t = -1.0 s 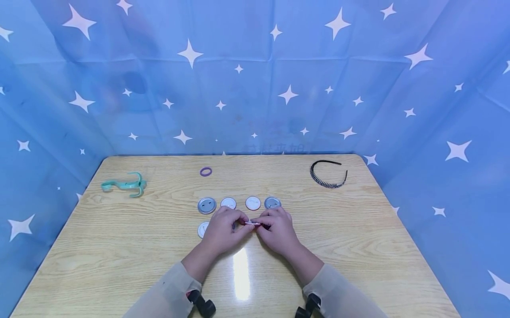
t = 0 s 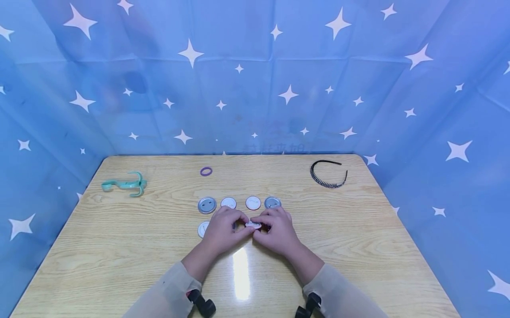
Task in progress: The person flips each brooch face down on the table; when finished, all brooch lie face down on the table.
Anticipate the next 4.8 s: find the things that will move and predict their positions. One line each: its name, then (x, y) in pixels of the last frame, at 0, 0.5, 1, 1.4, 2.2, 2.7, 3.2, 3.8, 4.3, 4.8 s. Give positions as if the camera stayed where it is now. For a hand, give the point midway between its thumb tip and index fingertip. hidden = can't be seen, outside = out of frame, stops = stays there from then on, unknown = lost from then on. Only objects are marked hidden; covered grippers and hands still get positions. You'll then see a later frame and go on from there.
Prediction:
left hand: (257, 226) (257, 227) (257, 229) (257, 229) (257, 230) (259, 226) (263, 228) (273, 225) (278, 226) (279, 225)
right hand: (258, 227) (259, 227) (259, 227) (259, 228) (272, 224) (278, 224) stops

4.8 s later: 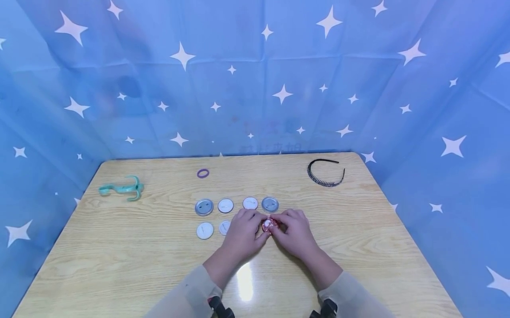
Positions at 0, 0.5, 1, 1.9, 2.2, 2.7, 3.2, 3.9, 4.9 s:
right hand: (276, 222) (277, 223) (278, 225) (279, 226) (279, 226) (279, 224) (279, 224) (279, 226) (281, 232)

